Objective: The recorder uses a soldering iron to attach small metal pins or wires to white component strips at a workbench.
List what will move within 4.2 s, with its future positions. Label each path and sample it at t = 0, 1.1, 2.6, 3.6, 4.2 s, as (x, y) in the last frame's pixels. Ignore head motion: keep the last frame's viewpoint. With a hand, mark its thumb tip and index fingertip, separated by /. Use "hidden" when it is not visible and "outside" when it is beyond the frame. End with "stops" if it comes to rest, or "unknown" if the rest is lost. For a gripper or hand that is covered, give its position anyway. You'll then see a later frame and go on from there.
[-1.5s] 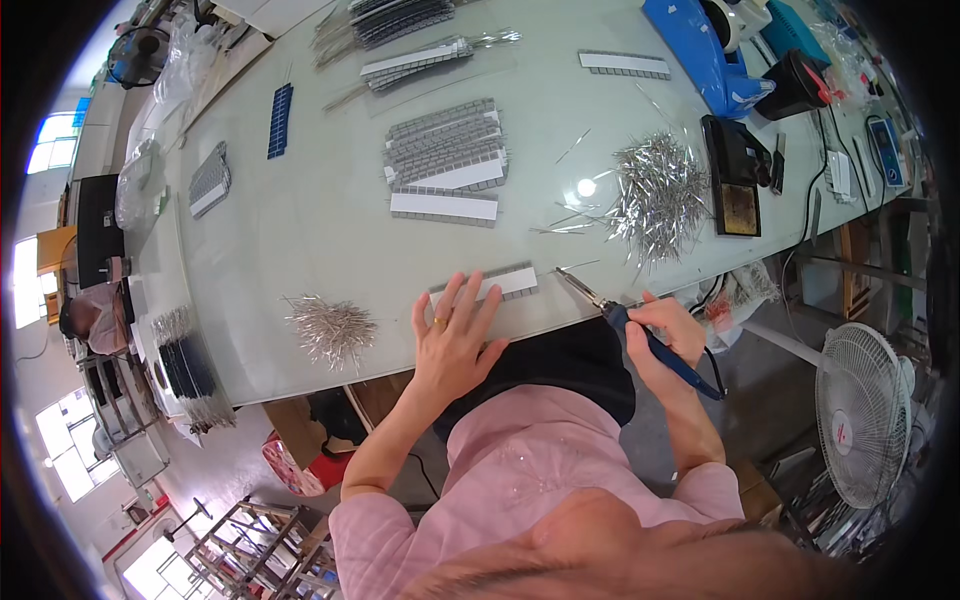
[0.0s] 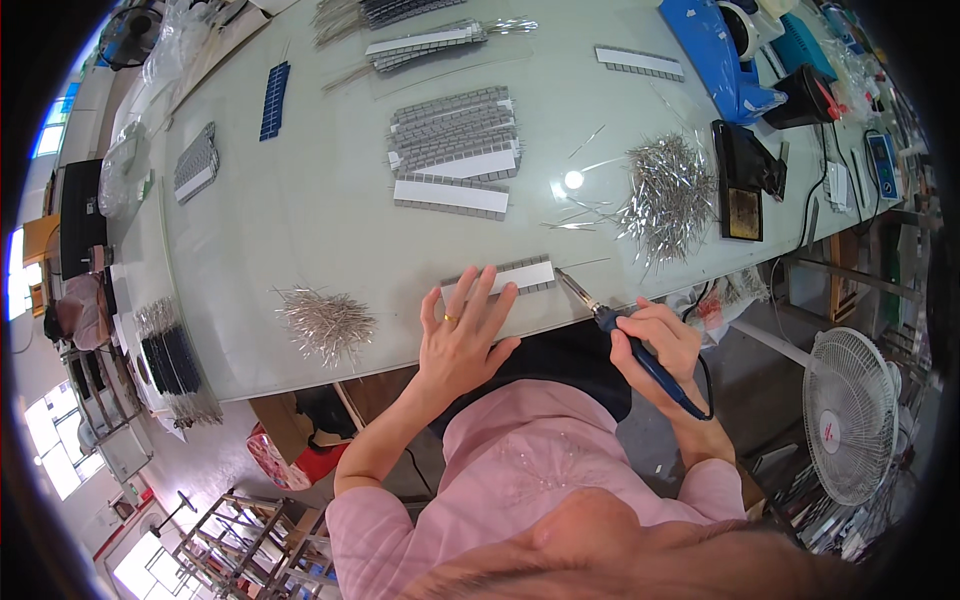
blue-handled soldering iron: (621, 331) (521, 338) (598, 284) (613, 298) (533, 341)
white and gray component strip: (498, 280) (492, 285) (499, 280) (517, 294) (517, 294)
left hand: (511, 336)/(510, 287) (452, 334)/(429, 299) (530, 341)/(506, 285) (462, 339)/(426, 297) (471, 341)/(443, 298)
right hand: (613, 332)/(622, 324) (520, 341)/(522, 330) (603, 283)/(606, 276) (618, 295)/(621, 288) (533, 344)/(537, 334)

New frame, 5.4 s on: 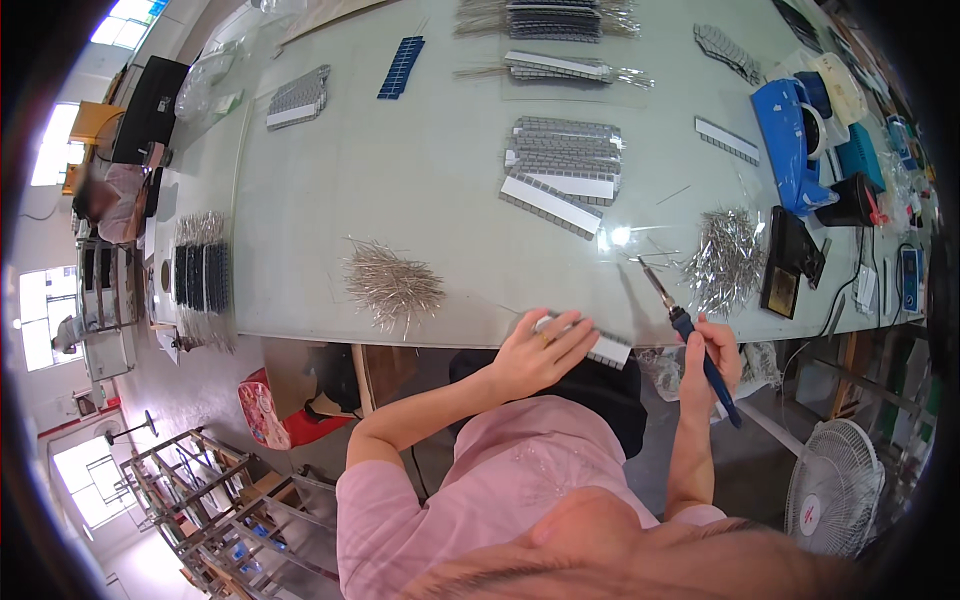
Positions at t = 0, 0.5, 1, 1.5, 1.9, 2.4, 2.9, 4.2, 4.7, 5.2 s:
blue-handled soldering iron: (687, 331) (703, 299) (690, 297) (690, 293) (690, 293) (694, 295) (704, 320) (667, 350) (666, 344) (684, 344)
white and gray component strip: (583, 339) (560, 67) stops
white and gray component strip: (550, 206) (550, 206) (550, 206) (550, 206) (550, 206) (546, 265) (561, 269) (568, 282) stops
left hand: (569, 353)/(589, 332) (543, 92)/(558, 74) (542, 91)/(549, 49) (538, 94)/(530, 37) (539, 107)/(537, 58) (555, 331)/(559, 273) (636, 310)/(637, 261) (559, 331)/(574, 296) unknown
right hand: (690, 334)/(694, 330) (708, 297)/(710, 291) (687, 296)/(695, 292) (690, 290)/(694, 290) (693, 292)/(696, 290) (695, 293)/(701, 290) (708, 318)/(709, 316) (662, 351)/(672, 347) (662, 344)/(672, 341) (692, 343)/(694, 344)

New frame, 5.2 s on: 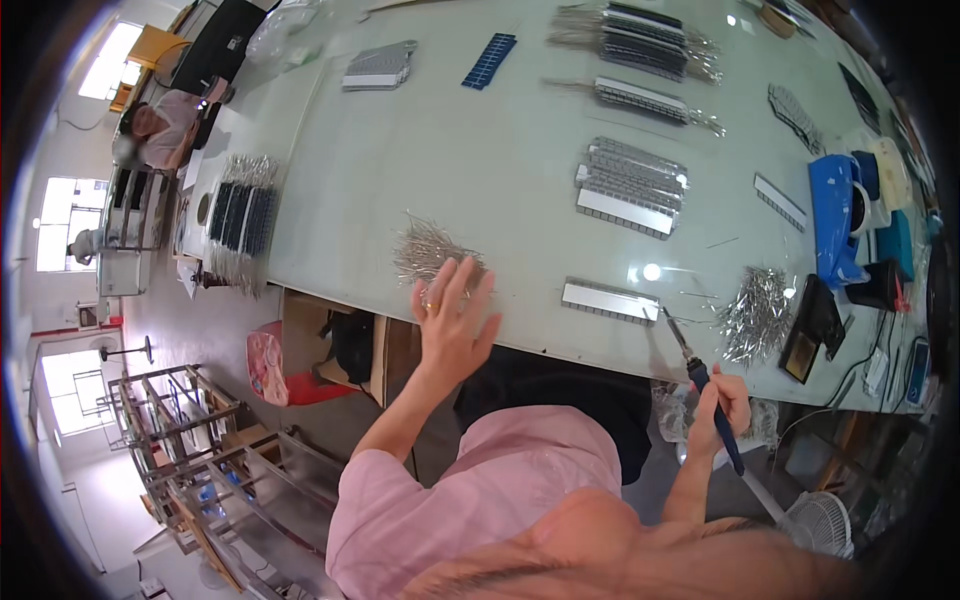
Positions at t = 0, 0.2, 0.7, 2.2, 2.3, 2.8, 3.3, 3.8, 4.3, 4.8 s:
blue-handled soldering iron: (702, 382) (684, 374) (659, 376) (609, 349) (620, 346) (704, 368) (710, 374) (719, 353) (745, 348) (739, 346)
white and gray component strip: (610, 301) (610, 301) (610, 301) (610, 301) (610, 301) (611, 300) (609, 302) (608, 351) (650, 280) (622, 296)
left hand: (495, 314)/(488, 275) (509, 310)/(499, 270) (541, 331)/(534, 288) (538, 346)/(540, 311) (543, 359)/(550, 332) (620, 374)/(622, 299) (609, 373)/(613, 300) (591, 367)/(612, 346) (620, 276)/(641, 270) (597, 304)/(622, 288)
right hand: (709, 382)/(711, 384) (685, 373)/(690, 370) (661, 375)/(667, 371) (608, 351)/(614, 347) (619, 344)/(625, 341) (711, 372)/(713, 364) (714, 373)/(718, 369) (722, 354)/(730, 344) (755, 354)/(760, 345) (746, 352)/(754, 345)

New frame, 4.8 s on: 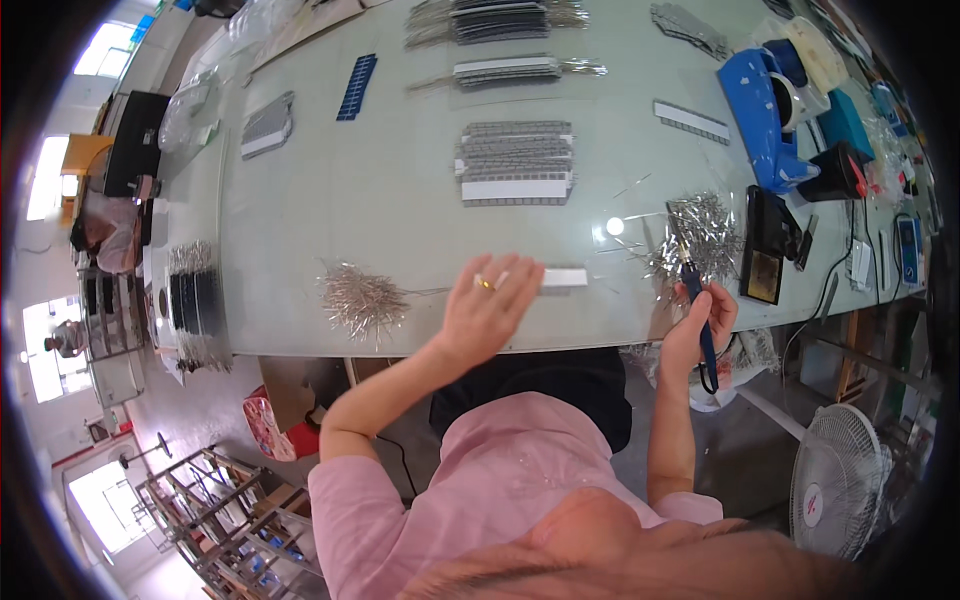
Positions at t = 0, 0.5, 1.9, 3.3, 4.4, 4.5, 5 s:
blue-handled soldering iron: (693, 288) (646, 320) (546, 352) (707, 289) (698, 295) (695, 279) (682, 280)
white and gray component strip: (535, 277) (539, 308) (539, 308) (578, 317) (522, 67) (520, 68) (507, 67)
left hand: (518, 290)/(537, 268) (474, 328)/(457, 288) (486, 349)/(484, 317) (551, 320)/(576, 306) (532, 92)/(527, 42) (533, 97)/(525, 47) (521, 274)/(509, 217)
right hand: (701, 293)/(710, 283) (649, 324)/(657, 310) (546, 357)/(551, 350) (714, 288)/(713, 284) (694, 286)/(697, 280) (699, 283)/(700, 278) (684, 280)/(687, 276)

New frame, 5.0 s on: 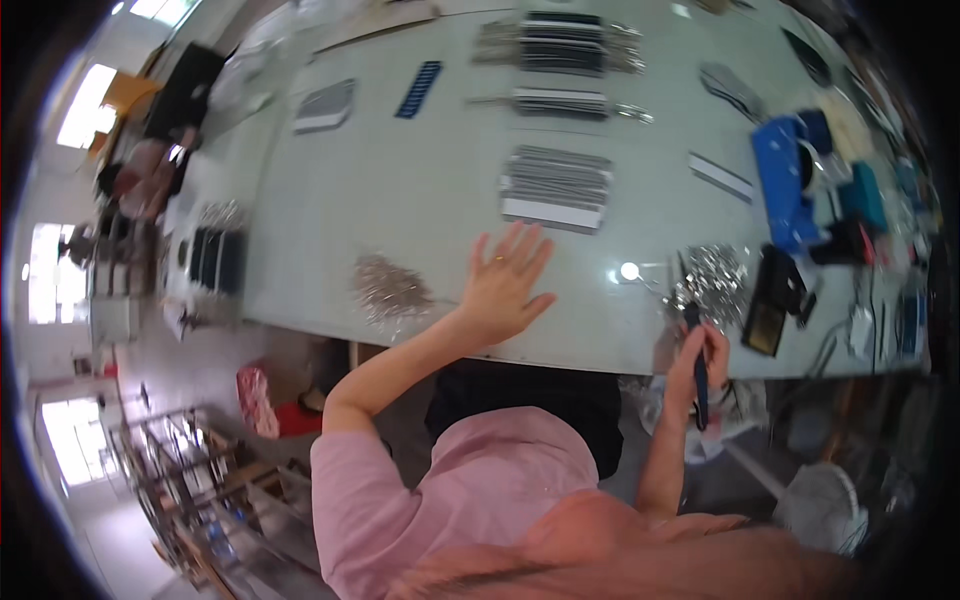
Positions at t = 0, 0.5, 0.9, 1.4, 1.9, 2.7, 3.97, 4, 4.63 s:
blue-handled soldering iron: (694, 330) (696, 340) (697, 341) (699, 351) (644, 398) (662, 387) (619, 374) (615, 371) (572, 346)
white and gray component strip: (550, 214) (552, 234) (546, 288) (544, 289) (543, 299) (557, 309) stops
left hand: (548, 297)/(549, 242) (552, 292)/(555, 243) (588, 356)/(605, 309) (622, 385)/(620, 327) (538, 350)/(553, 306) (555, 364)/(575, 325) (492, 347)/(493, 308) (493, 345)/(495, 306) (507, 337)/(502, 289)
right hand: (696, 329)/(700, 327) (698, 336)/(700, 334) (696, 335)/(699, 335) (703, 346)/(704, 344) (642, 396)/(653, 393) (665, 379)/(665, 382) (623, 375)/(629, 369) (617, 374)/(623, 367) (576, 347)/(579, 339)

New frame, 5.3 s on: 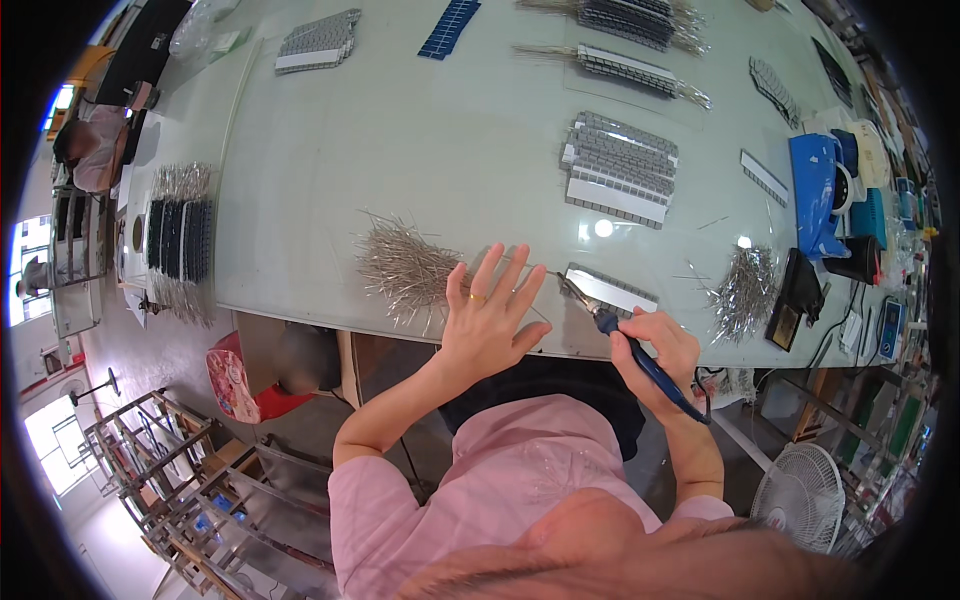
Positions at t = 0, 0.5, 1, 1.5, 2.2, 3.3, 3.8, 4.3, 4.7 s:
blue-handled soldering iron: (618, 331) (618, 329) (613, 331) (694, 335) (733, 326) (719, 320) (720, 319) (719, 317) (763, 365)
white and gray component strip: (612, 292) (612, 292) (612, 292) (611, 294) (641, 270) (617, 65) (611, 61) (606, 60) (600, 56)
left hand: (541, 325)/(542, 269) (520, 324)/(516, 275) (496, 322)/(489, 281) (603, 361)/(619, 296) (629, 286)/(646, 279) (621, 92)/(634, 48) (615, 86)/(619, 49) (607, 86)/(618, 46) (592, 78)/(608, 42)
right hand: (614, 333)/(626, 329) (614, 330)/(628, 328) (609, 330)/(620, 330) (703, 332)/(700, 330) (744, 325)/(739, 320) (724, 317)/(725, 315) (725, 316)/(726, 314) (724, 315)/(725, 313) (773, 340)/(768, 347)

